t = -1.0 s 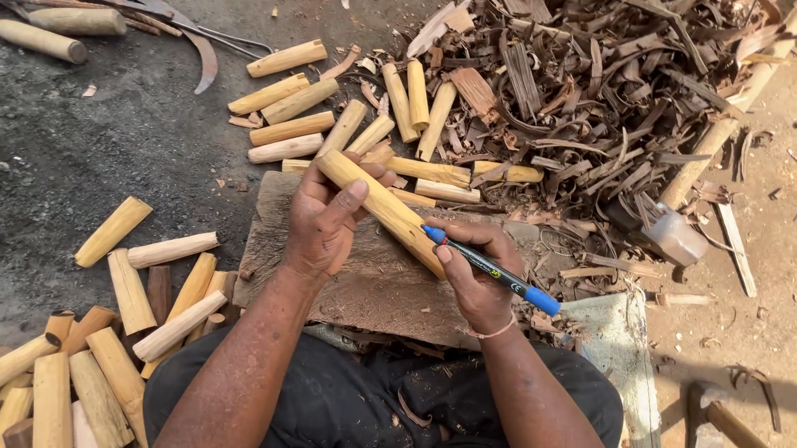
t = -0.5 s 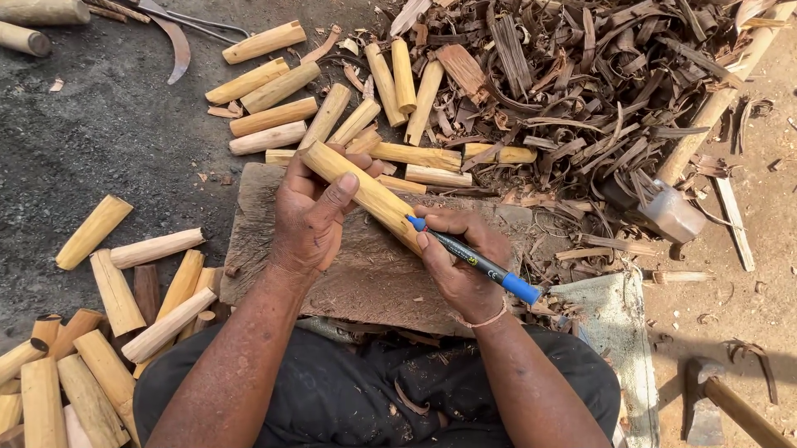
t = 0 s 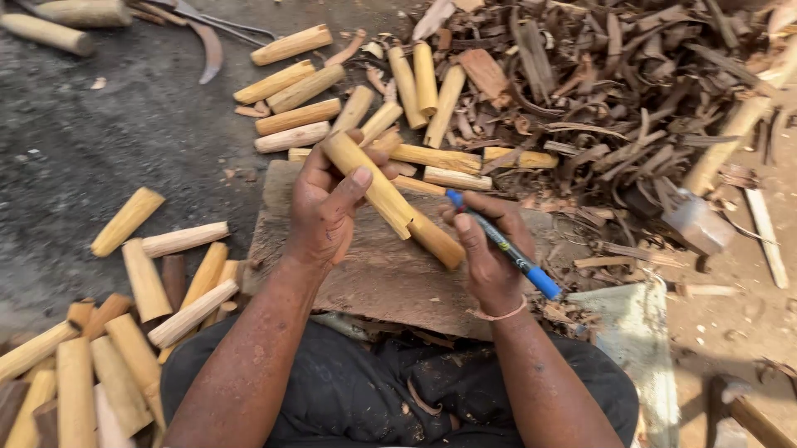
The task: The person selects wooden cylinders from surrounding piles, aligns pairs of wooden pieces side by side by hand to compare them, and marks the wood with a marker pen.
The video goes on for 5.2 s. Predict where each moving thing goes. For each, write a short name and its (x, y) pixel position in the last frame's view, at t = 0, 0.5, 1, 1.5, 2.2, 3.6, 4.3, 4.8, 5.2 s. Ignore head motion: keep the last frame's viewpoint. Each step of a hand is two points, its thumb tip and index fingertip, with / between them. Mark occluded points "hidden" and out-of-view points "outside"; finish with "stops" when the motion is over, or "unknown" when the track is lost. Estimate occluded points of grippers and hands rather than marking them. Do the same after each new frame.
blue and black marker pen: (503, 244) (434, 242) (508, 227) (522, 221) (492, 238) (485, 253) hidden hidden (456, 287)
pale yellow wooden cylinder: (370, 184) (44, 287) (118, 284) stops
short orange-brown wooden cylinder: (435, 239) (408, 220) (473, 193) (482, 200) (437, 220) (434, 231) (396, 418) (437, 393) (395, 243)
two-tone tan and dark brown wooden cylinder: (352, 113) (352, 113) (352, 113) (311, 124) (373, 198) (386, 215) (388, 211) (395, 213) (387, 202)
left hand: (365, 168)/(360, 135) (74, 242)/(29, 227) (304, 153)/(291, 122) (304, 126)/(281, 93) (366, 185)/(373, 145) (395, 207)/(391, 181) (386, 219)/(395, 176) (391, 213)/(393, 181) (396, 217)/(402, 192)
right hand: (461, 219)/(468, 202) (409, 244)/(413, 204) (462, 209)/(485, 174) (480, 207)/(496, 174) (438, 228)/(452, 188) (429, 242)/(440, 200) outside/(366, 430) outside/(403, 421) (405, 278)/(410, 240)

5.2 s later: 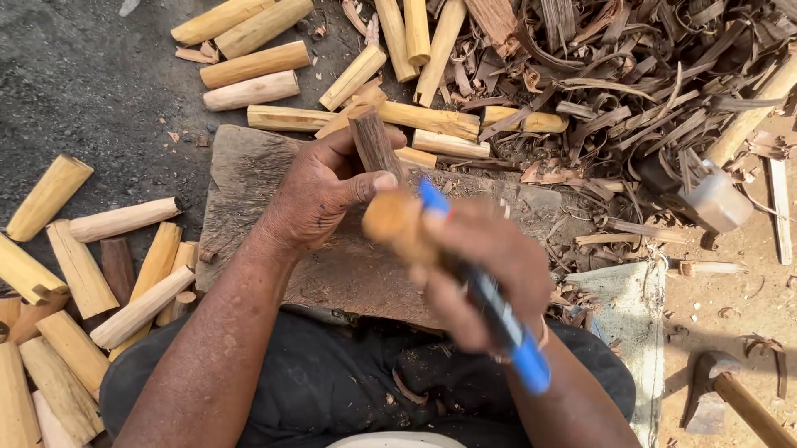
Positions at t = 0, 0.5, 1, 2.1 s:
blue and black marker pen: (486, 292) (491, 214) (488, 215) (459, 187)
short orange-brown wooden cylinder: (401, 230) (419, 172) (416, 173) (399, 160)
two-tone tan and dark brown wooden cylinder: (377, 156) (384, 190) (388, 192) (381, 186)
left hand: (393, 182)/(397, 143) (403, 194)/(400, 147) (408, 200)/(398, 152) (400, 180)/(397, 142)
right hand: (415, 276)/(423, 227) (417, 198)/(443, 140) (415, 203)/(437, 142) (410, 189)/(429, 139)

